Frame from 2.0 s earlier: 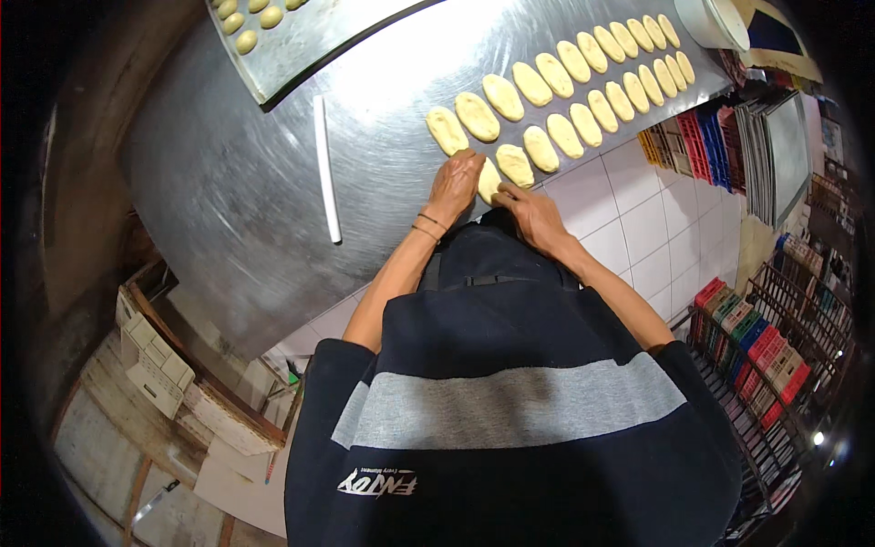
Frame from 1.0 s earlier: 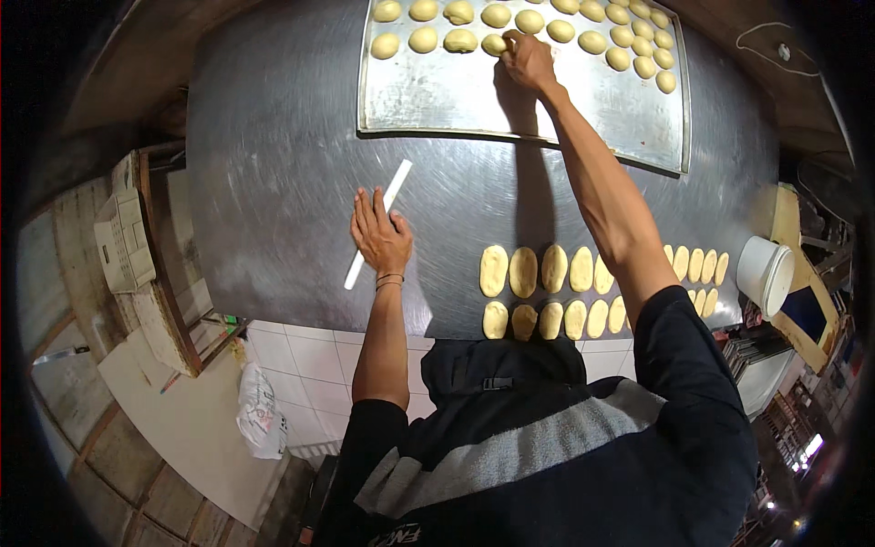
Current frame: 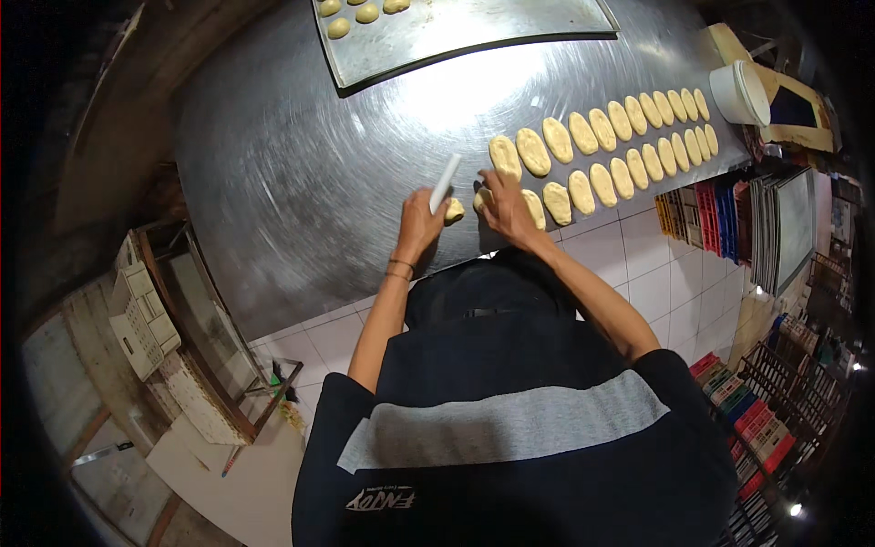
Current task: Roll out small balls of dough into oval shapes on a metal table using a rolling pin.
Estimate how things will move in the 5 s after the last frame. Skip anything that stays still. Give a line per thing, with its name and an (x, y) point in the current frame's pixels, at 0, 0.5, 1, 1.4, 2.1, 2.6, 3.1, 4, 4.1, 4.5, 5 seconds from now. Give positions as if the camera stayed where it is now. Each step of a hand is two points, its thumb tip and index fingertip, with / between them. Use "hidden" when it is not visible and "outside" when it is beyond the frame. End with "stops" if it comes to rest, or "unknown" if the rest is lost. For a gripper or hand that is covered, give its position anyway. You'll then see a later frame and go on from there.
white rolling pin: (432, 205) (415, 229) (421, 210) (436, 191) (356, 198) (393, 166) (393, 166) (386, 180) (386, 178) (397, 151) (397, 151)
yellow dough piece: (454, 209) (454, 209) (454, 209) (454, 209) (454, 209) (454, 209) (448, 195) (439, 173) (467, 149) (504, 85) (506, 90)
yellow dough piece: (483, 201) (464, 218) (467, 220) (467, 220) (466, 224) (496, 153) (480, 106) stops
left hand: (449, 201)/(445, 192) (426, 213)/(414, 201) (411, 222)/(407, 201) (422, 154)/(405, 120) (368, 248)/(358, 239) (413, 170)/(406, 154) (474, 89)/(471, 87) (380, 179)/(375, 152) (385, 165)/(380, 138) (471, 85)/(474, 75) (484, 83)/(482, 76)
right hand: (483, 210)/(474, 184) (463, 222)/(465, 185) (484, 223)/(477, 196) (477, 172)/(487, 138) (484, 254)/(478, 231) (497, 172)/(494, 160) (497, 136)/(485, 123) (457, 212)/(450, 194) (485, 183)/(478, 163) (521, 107)/(508, 96) (525, 131)/(515, 122)

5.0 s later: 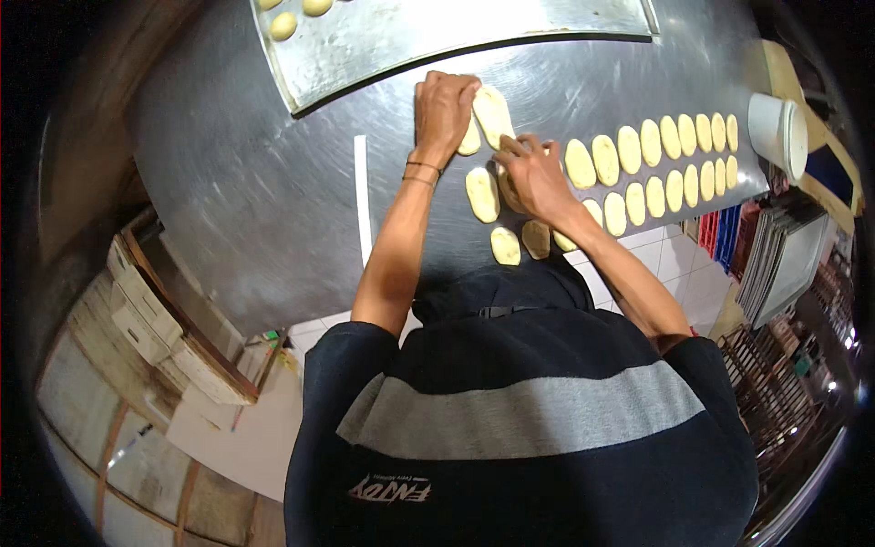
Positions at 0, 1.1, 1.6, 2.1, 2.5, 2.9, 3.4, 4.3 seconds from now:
white rolling pin: (362, 201) (356, 207) (390, 243) (352, 243) (351, 243) (375, 210) (379, 275) (318, 171)
yellow dough piece: (317, 5) (400, 213) (365, 240) (365, 240) (365, 240) (365, 240) (365, 240) (359, 225)
yellow dough piece: hidden hidden (449, 202) (404, 236) (407, 235) (407, 235) (407, 235) (532, 96)
left hand: (469, 94)/(466, 83) (365, 178)/(354, 169) (414, 224)/(417, 213) (366, 229)/(353, 206) (348, 244)/(342, 230) (347, 172)/(322, 141) (354, 275)/(348, 258) (366, 229)/(363, 224)
right hand: (510, 164)/(501, 150) (413, 227)/(403, 202) (453, 210)/(451, 181) (402, 244)/(405, 203) (419, 244)/(413, 219) (425, 181)/(435, 148) (444, 284)/(436, 261) (544, 132)/(540, 109)

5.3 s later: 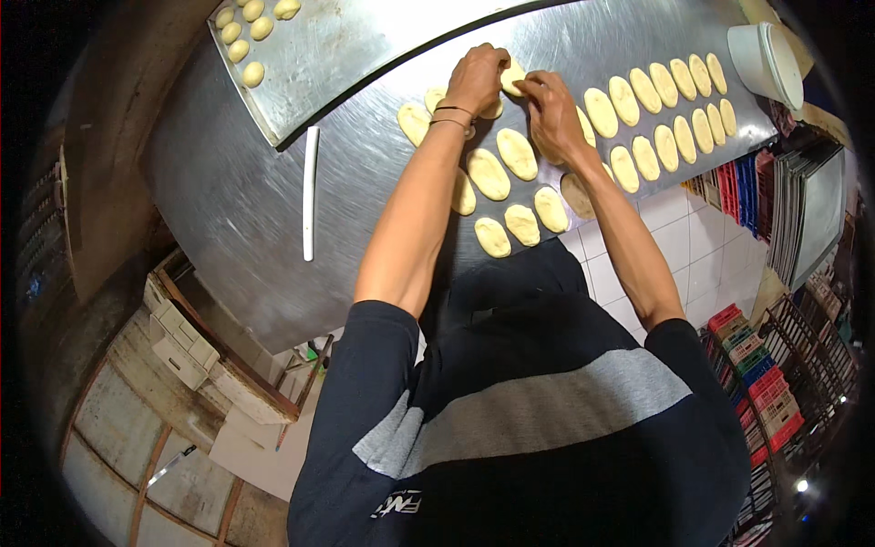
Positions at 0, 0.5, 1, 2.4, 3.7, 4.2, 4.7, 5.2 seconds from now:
white rolling pin: (309, 193) (309, 193) (318, 196) (312, 193) (383, 241) (403, 264) (331, 198) (370, 173)
yellow dough piece: (253, 74) (253, 74) (252, 76) (390, 217) (393, 239) (393, 239) (382, 236) (552, 78)
left hand: (500, 70)/(506, 65) (337, 141)/(315, 127) (320, 211)/(297, 208) (320, 204)/(296, 199) (364, 246)/(334, 222) (382, 275)/(364, 260) (338, 241)/(326, 232) (394, 198)/(361, 190)
right hand: (533, 100)/(520, 87) (509, 153)/(492, 132) (265, 74)/(257, 69) (400, 220)/(380, 196) (399, 223)/(394, 190) (442, 268)/(432, 241) (393, 256)/(389, 247) (560, 97)/(550, 77)

